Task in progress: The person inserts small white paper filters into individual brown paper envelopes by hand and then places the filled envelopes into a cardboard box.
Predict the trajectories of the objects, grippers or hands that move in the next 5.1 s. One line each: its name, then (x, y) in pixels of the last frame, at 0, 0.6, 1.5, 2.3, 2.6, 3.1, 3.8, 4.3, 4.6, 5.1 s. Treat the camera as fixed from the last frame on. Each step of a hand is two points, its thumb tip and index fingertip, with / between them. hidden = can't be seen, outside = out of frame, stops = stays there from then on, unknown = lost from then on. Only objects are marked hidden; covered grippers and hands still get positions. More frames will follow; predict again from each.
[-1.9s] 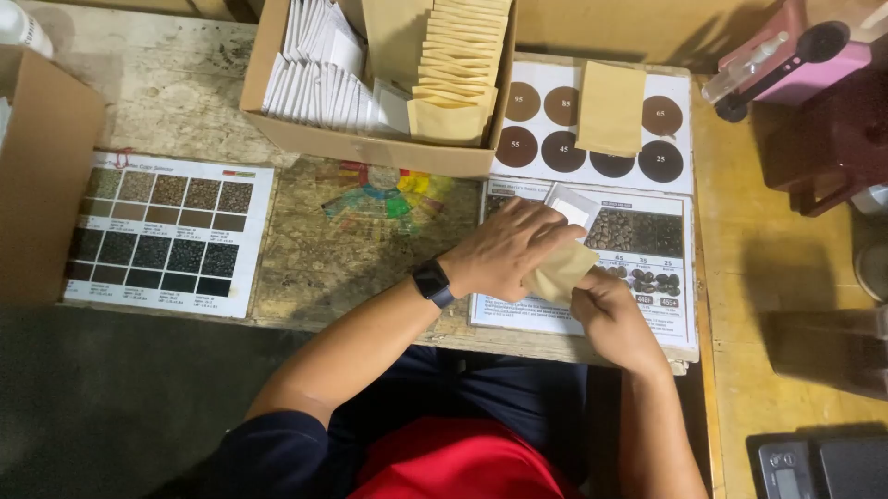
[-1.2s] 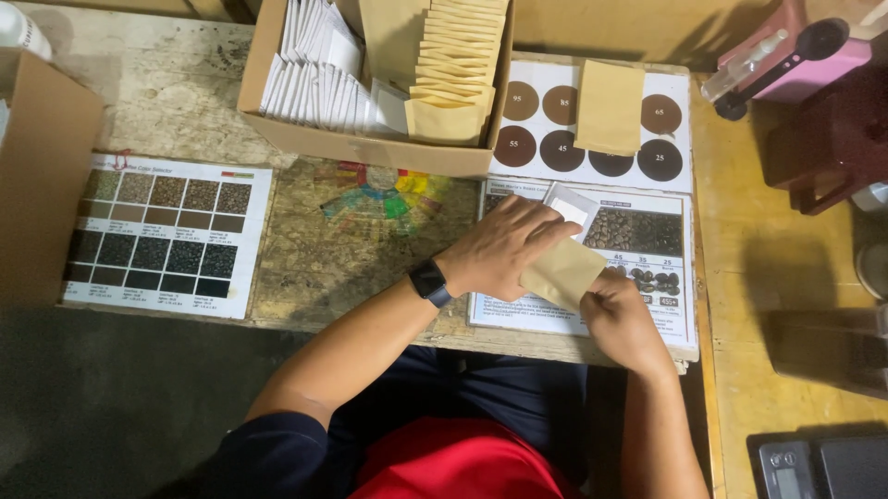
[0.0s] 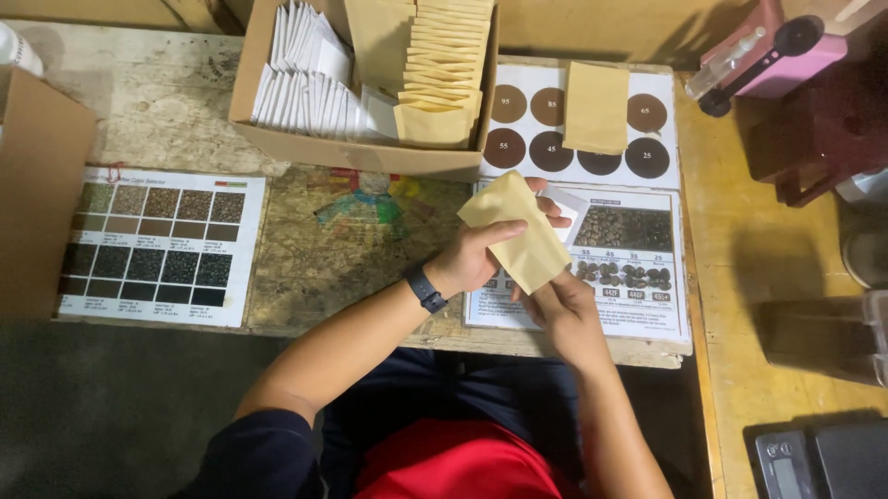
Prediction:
brown paper envelope: (515, 231) (491, 204) (485, 203) (493, 209) (499, 210) (503, 209) (506, 204) stops
white paper filter: (566, 216) (566, 213) (573, 267) (557, 265) (560, 262) (560, 259) (564, 257) (565, 255) (569, 257) (542, 278)
left hand: (524, 227)/(544, 184) (496, 205)/(516, 149) (489, 203)/(507, 146) (500, 205)/(519, 151) (505, 205)/(522, 153) (512, 212)/(524, 155) (522, 227)/(532, 161) (533, 217)/(556, 200) (524, 205)/(556, 199) (526, 202)/(556, 202)
right hand: (537, 274)/(515, 283) (560, 232)/(584, 194) (569, 271)/(585, 241) (529, 282)/(574, 234) (520, 272)/(569, 236) (525, 264)/(574, 239) (528, 257)/(586, 237) (525, 257)/(585, 237) (534, 257)/(605, 240) (533, 268)/(547, 251)

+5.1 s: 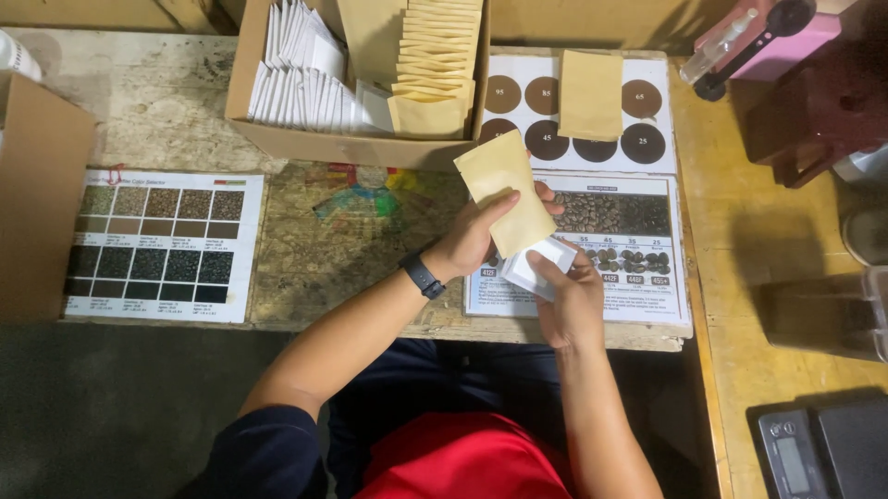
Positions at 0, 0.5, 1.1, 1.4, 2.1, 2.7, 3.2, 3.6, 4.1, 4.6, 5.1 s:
white paper filter: (538, 265) (552, 255) (551, 255) (556, 252) (565, 249) (562, 247) (552, 256) (535, 256) (530, 259) (525, 255) (523, 259)
left hand: (519, 188)/(549, 188) (530, 198)/(559, 194) (533, 201)/(561, 194) (537, 199)/(564, 193) (536, 205)/(563, 193) (530, 203)/(560, 192) (531, 203)/(560, 202) (537, 198)/(575, 201) (529, 214)/(573, 210) (520, 213)/(565, 215) (519, 207)/(565, 209)
right hand: (529, 256)/(543, 238) (529, 254)/(579, 227) (531, 254)/(553, 237) (526, 261)/(557, 232) (526, 247)/(560, 225) (533, 250)/(555, 233) (540, 250)/(541, 234) (530, 254)/(525, 247) (528, 249)/(524, 242) (531, 255)/(524, 258) (527, 252)/(520, 245)

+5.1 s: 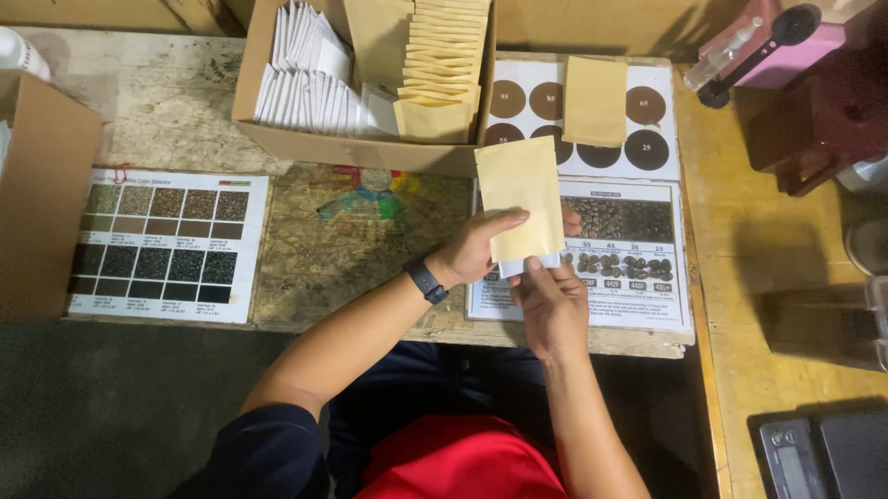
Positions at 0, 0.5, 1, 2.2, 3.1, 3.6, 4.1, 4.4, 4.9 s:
brown paper envelope: (520, 198) (515, 201) (518, 210) (533, 239) (510, 197) (532, 212) (539, 230) (538, 244) (539, 238)
left hand: (526, 212)/(571, 214) (532, 218)/(569, 188) (538, 231)/(570, 197) (561, 269)/(588, 262) (516, 194)/(488, 150) (535, 226)/(481, 200) (506, 219)/(546, 188) (510, 226)/(553, 191) (526, 215)/(537, 206)
right hand: (532, 257)/(525, 249) (529, 255)/(531, 242) (534, 252)/(532, 246) (559, 244)/(555, 237) (398, 282)/(432, 258) (399, 285)/(429, 258) (594, 260)/(628, 243) (577, 252)/(589, 233) (581, 252)/(594, 239)

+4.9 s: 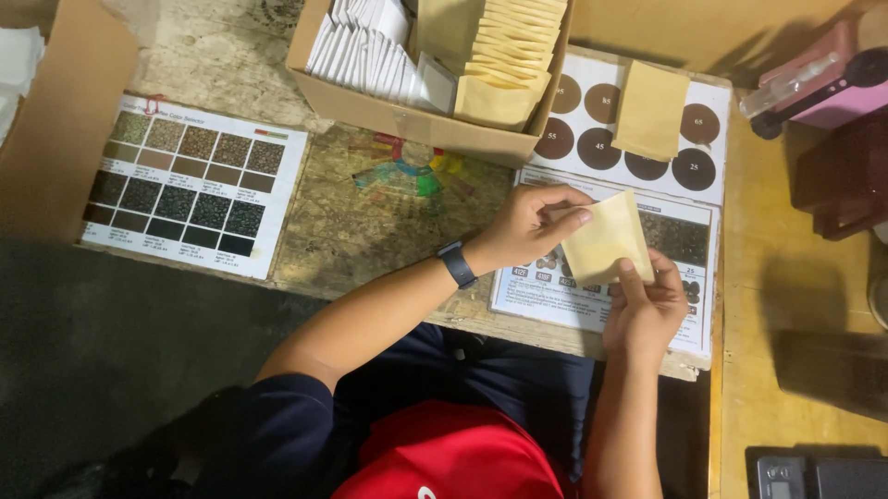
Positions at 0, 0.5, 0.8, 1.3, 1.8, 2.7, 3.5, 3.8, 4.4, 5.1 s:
brown paper envelope: (605, 240) (616, 248) (617, 256) (598, 240) (599, 82) (455, 9) stops
white paper filter: (437, 83) (437, 83) (437, 83) (437, 83) (437, 83) (437, 83) (443, 86) (435, 15) (616, 185) (595, 211)
left hand: (587, 214)/(599, 207) (596, 249)/(611, 223) (597, 261)/(609, 258) (589, 243)/(599, 236) (510, 168)/(481, 123) (507, 166)/(514, 138) (502, 156)/(499, 120) (520, 161)/(525, 135) (592, 184)/(589, 174) (597, 189)/(594, 189)
right hand: (626, 260)/(641, 250) (622, 260)/(636, 254) (614, 262)/(612, 258) (616, 251)/(619, 247) (634, 76)/(655, 91) outside (425, 38)/(438, 50) outside (630, 196)/(630, 173) (590, 214)/(590, 213)

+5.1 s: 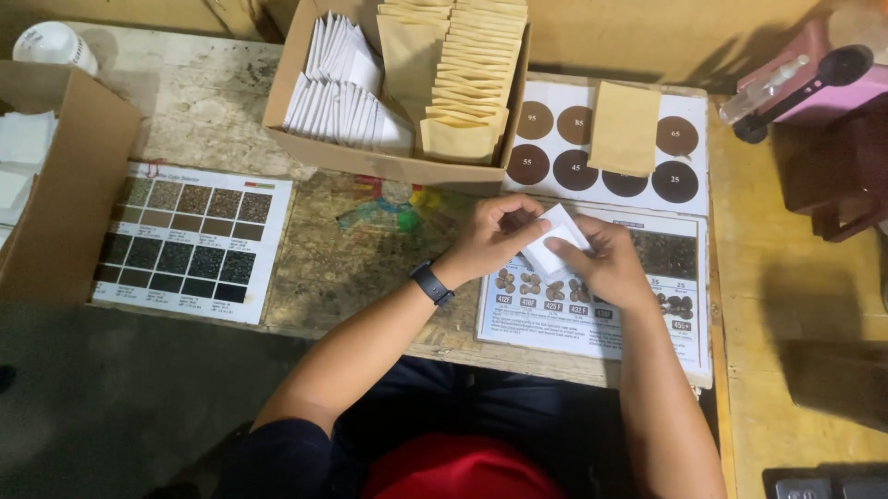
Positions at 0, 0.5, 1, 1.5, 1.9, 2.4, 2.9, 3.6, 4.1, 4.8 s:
white paper filter: (555, 240) (555, 240) (554, 251) (555, 244) (559, 241) (576, 236) (553, 241) (567, 223) (568, 201) (550, 231)
left hand: (547, 222)/(545, 222) (537, 226)/(538, 223) (538, 230)/(541, 230) (543, 230)/(542, 234) (541, 234)/(546, 232) (541, 237)/(543, 239) (536, 231)/(541, 223) (538, 225)/(536, 230) (542, 223)/(536, 228) (531, 226)/(519, 236)
right hand: (543, 245)/(544, 245) (543, 241)/(540, 241) (537, 253)/(542, 256) (544, 242)/(546, 240) (546, 247)/(545, 242) (561, 233)/(574, 237) (545, 242)/(545, 238) (549, 237)/(549, 232) (559, 231)/(553, 230) (567, 237)/(557, 245)

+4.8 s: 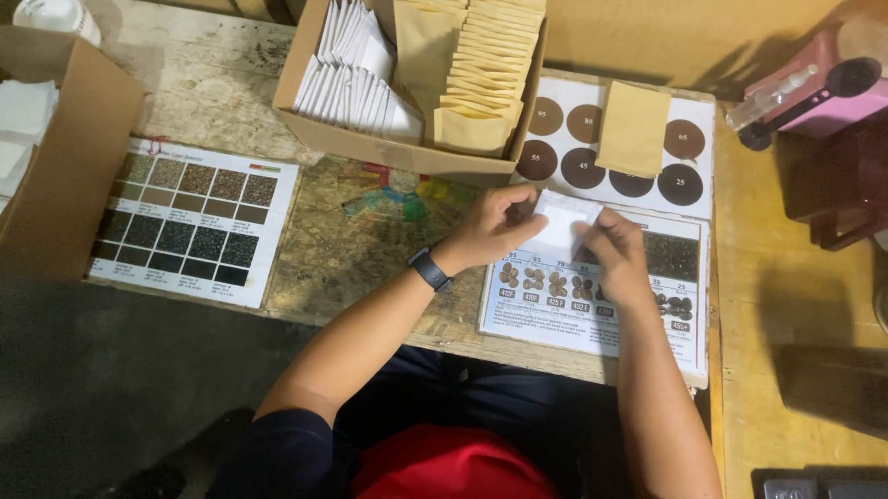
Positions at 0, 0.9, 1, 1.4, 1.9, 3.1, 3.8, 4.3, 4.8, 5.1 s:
white paper filter: (562, 225) (569, 227) (566, 224) (574, 211) (571, 199) (590, 262) stops
brown paper envelope: (634, 129) (634, 129) (634, 129) (634, 129) (634, 129) (634, 129) (641, 123) (677, 110) (528, 259) (523, 274)
left hand: (545, 218)/(532, 228) (547, 215)/(547, 215) (544, 209)/(545, 210) (544, 217)/(546, 216) (538, 216)/(539, 218) (559, 242)/(565, 213) (556, 238)/(563, 211) (552, 236)/(560, 211) (562, 271)/(560, 211) (553, 289)/(559, 240)
right hand: (578, 231)/(568, 240) (582, 227)/(580, 237) (570, 229)/(566, 232) (579, 227)/(581, 237) (574, 227)/(569, 236) (615, 250)/(633, 221) (655, 169)/(653, 157) (688, 147)/(676, 152) (536, 267)/(531, 266) (530, 282)/(532, 283)

